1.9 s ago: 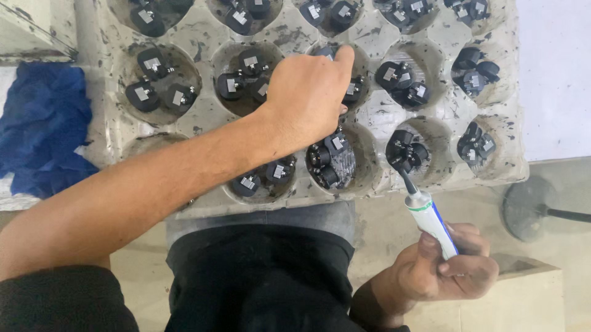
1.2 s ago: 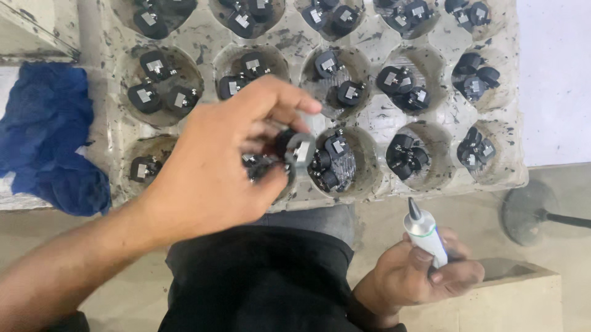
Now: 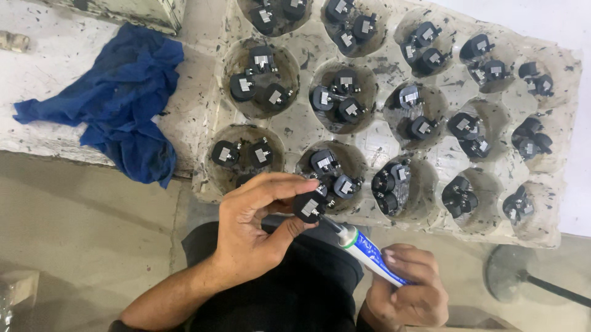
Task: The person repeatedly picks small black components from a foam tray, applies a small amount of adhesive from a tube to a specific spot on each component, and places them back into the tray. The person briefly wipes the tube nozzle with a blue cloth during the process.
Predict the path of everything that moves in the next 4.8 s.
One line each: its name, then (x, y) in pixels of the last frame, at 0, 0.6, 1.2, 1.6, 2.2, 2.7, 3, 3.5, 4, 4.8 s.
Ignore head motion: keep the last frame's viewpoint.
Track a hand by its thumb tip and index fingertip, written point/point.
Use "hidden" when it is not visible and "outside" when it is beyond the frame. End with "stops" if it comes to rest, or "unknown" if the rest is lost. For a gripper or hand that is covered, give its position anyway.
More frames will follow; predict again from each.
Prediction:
white and blue adhesive tube: (368, 255) (368, 256) (370, 259) (370, 262) (378, 266) (377, 262) (377, 264) (454, 284) (462, 290) (471, 280)
small black labeled component: (309, 207) (310, 206) (310, 207) (316, 215) (324, 232) (323, 229) (320, 229) (355, 196) hidden hidden
small black labeled component: (462, 125) (462, 125) (462, 125) (462, 125) (462, 125) (462, 125) (462, 125) (462, 125) (462, 125) (482, 131)
left hand: (308, 219)/(313, 183) (307, 222)/(316, 184) (309, 222)/(316, 185) (319, 237)/(322, 193) (321, 250)/(330, 208) (318, 246)/(328, 208) (307, 241)/(323, 212) (345, 216)/(360, 178) (413, 141)/(407, 114) (463, 131)/(478, 123)
right hand: (378, 256)/(399, 286) (379, 263)/(400, 290) (383, 262)/(401, 293) (387, 263)/(405, 293) (398, 269)/(412, 303) (388, 269)/(408, 300) (388, 271)/(409, 303) (459, 287)/(480, 322) (468, 297)/(482, 329) (475, 291)/(489, 318)

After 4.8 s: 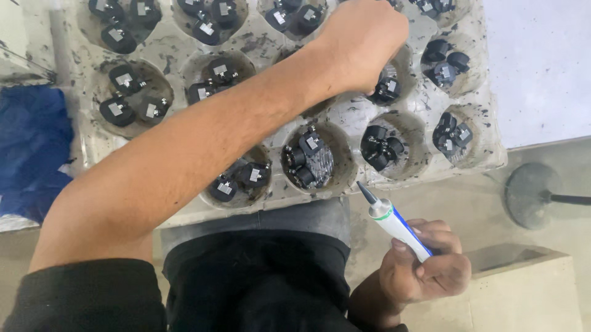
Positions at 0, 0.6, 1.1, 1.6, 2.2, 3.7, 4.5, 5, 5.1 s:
white and blue adhesive tube: (399, 229) (434, 218) (325, 239) (293, 227) (304, 229) (307, 233) (307, 234) (445, 248) (445, 248)
small black labeled component: (360, 73) (366, 72) (220, 170) (211, 189) (219, 192) (236, 211) (233, 214) (272, 129) (307, 91)
left hand: (361, 79)/(369, 65) (350, 77)/(368, 62) (238, 189)/(223, 134) (210, 202)/(198, 162) (218, 210)/(212, 169) (229, 232)/(236, 189) (211, 227)/(232, 195) (268, 154)/(261, 107) (301, 115)/(301, 71)
right hand: (402, 238)/(424, 262) (437, 232)/(447, 250) (358, 244)/(372, 256) (298, 267)/(339, 249) (318, 225)/(335, 255) (317, 235)/(341, 262) (319, 239)/(344, 261) (446, 254)/(471, 279) (447, 256)/(472, 280)

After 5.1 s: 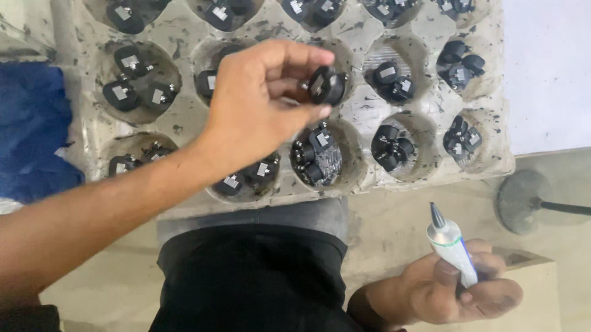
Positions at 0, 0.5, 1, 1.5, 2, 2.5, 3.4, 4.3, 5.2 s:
white and blue adhesive tube: (453, 254) (445, 242) (437, 234) (430, 235) (419, 233) (323, 245) (302, 241) (301, 251) (316, 248)
small black labeled component: (326, 86) (423, 49) (405, 61) (403, 62) stops
small black labeled component: (385, 74) (385, 74) (385, 74) (358, 112) (314, 172) (232, 194) (208, 207) (208, 214) (238, 231)
left hand: (318, 111)/(323, 64) (416, 34)/(429, 34) (400, 37)/(410, 35) (381, 70)/(407, 40) (314, 194)/(327, 147) (237, 208)/(229, 169) (218, 217)/(207, 179) (221, 229)/(208, 182) (240, 256)/(250, 205)
right hand: (456, 261)/(479, 286) (450, 255)/(465, 275) (443, 246)/(461, 266) (436, 245)/(453, 268) (422, 240)/(437, 255) (340, 239)/(364, 265) (316, 241)/(334, 270) (317, 245)/(336, 281) (327, 246)/(346, 283)

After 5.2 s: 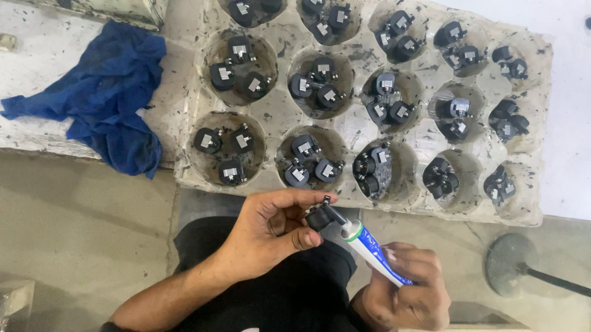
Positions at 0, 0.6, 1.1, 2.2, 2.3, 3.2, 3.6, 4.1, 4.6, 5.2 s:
white and blue adhesive tube: (370, 251) (367, 247) (402, 263) (466, 265) (465, 263) (495, 288) (425, 259) (371, 243) (359, 237) (361, 238)
small black labeled component: (319, 217) (315, 210) (322, 208) hidden hidden hidden (440, 106) stops
small black labeled component: (456, 129) (456, 129) (456, 129) (456, 129) (456, 129) (521, 135) (384, 194) (318, 186) (306, 187) (304, 185)
left hand: (319, 239)/(330, 197) (307, 224)/(322, 193) (326, 230)/(336, 190) (431, 96)/(442, 92) (433, 94)/(443, 92) (499, 146)/(544, 127) (387, 215)/(401, 164) (319, 195)/(326, 162) (300, 201)/(315, 160) (302, 203)/(313, 159)
right hand: (380, 251)/(399, 287) (374, 249)/(395, 284) (414, 264)/(440, 292) (471, 270)/(482, 298) (471, 270)/(482, 297) (494, 295)/(497, 315) (424, 259)/(448, 282) (384, 245)/(403, 273) (376, 236)/(394, 273) (375, 244)/(393, 276)

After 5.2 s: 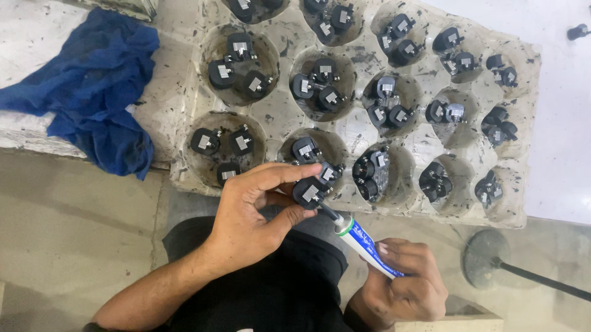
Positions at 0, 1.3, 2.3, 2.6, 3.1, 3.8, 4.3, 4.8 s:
white and blue adhesive tube: (363, 243) (375, 251) (463, 284) (472, 283) (473, 275) (456, 267) (381, 254) (373, 249)
small black labeled component: (309, 192) (324, 214) (451, 135) (465, 134) (450, 135) stops
small black labeled component: (380, 160) (380, 160) (380, 160) (380, 160) (386, 173) (399, 200) (329, 200) (329, 198)
left hand: (307, 210)/(320, 166) (319, 229)/(331, 194) (440, 147)/(469, 123) (450, 131)/(479, 129) (451, 149)/(446, 131) (393, 221)/(417, 188) (327, 213)/(341, 182) (323, 212)/(341, 174)
right hand: (376, 249)/(396, 282) (385, 251)/(402, 285) (466, 285)/(480, 318) (474, 285)/(484, 316) (476, 279)/(486, 304) (454, 264)/(463, 291) (392, 256)/(414, 284) (383, 244)/(402, 283)

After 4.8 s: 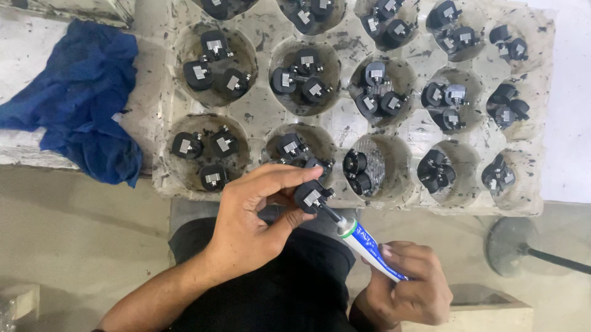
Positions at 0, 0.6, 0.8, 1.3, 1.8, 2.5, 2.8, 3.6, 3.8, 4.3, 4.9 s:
white and blue adhesive tube: (366, 247) (365, 248) (364, 249) (390, 258) (375, 250) (398, 253) (477, 282) (467, 273) (457, 268) (432, 266) (365, 249)
small black labeled component: (310, 196) (308, 194) (309, 194) (315, 206) (320, 212) (327, 216) (390, 174) stops
small black labeled component: (356, 162) (356, 162) (356, 162) (356, 162) (356, 162) (356, 162) hidden hidden hidden (359, 164) (305, 194)
left hand: (306, 212)/(319, 171) (306, 213)/(316, 169) (306, 213)/(315, 169) (314, 227)/(323, 187) (314, 228)/(326, 195) (327, 231)/(338, 194) (390, 193)/(398, 162) (356, 166)/(363, 160) (357, 171)/(366, 156) (359, 177)/(360, 152) (311, 209)/(308, 166)
right hand: (376, 241)/(397, 283) (375, 251)/(396, 282) (375, 250)/(396, 283) (400, 263)/(423, 288) (386, 247)/(403, 280) (421, 271)/(436, 289) (477, 289)/(488, 317) (470, 282)/(480, 307) (464, 279)/(473, 303) (426, 266)/(443, 292) (384, 255)/(400, 279)

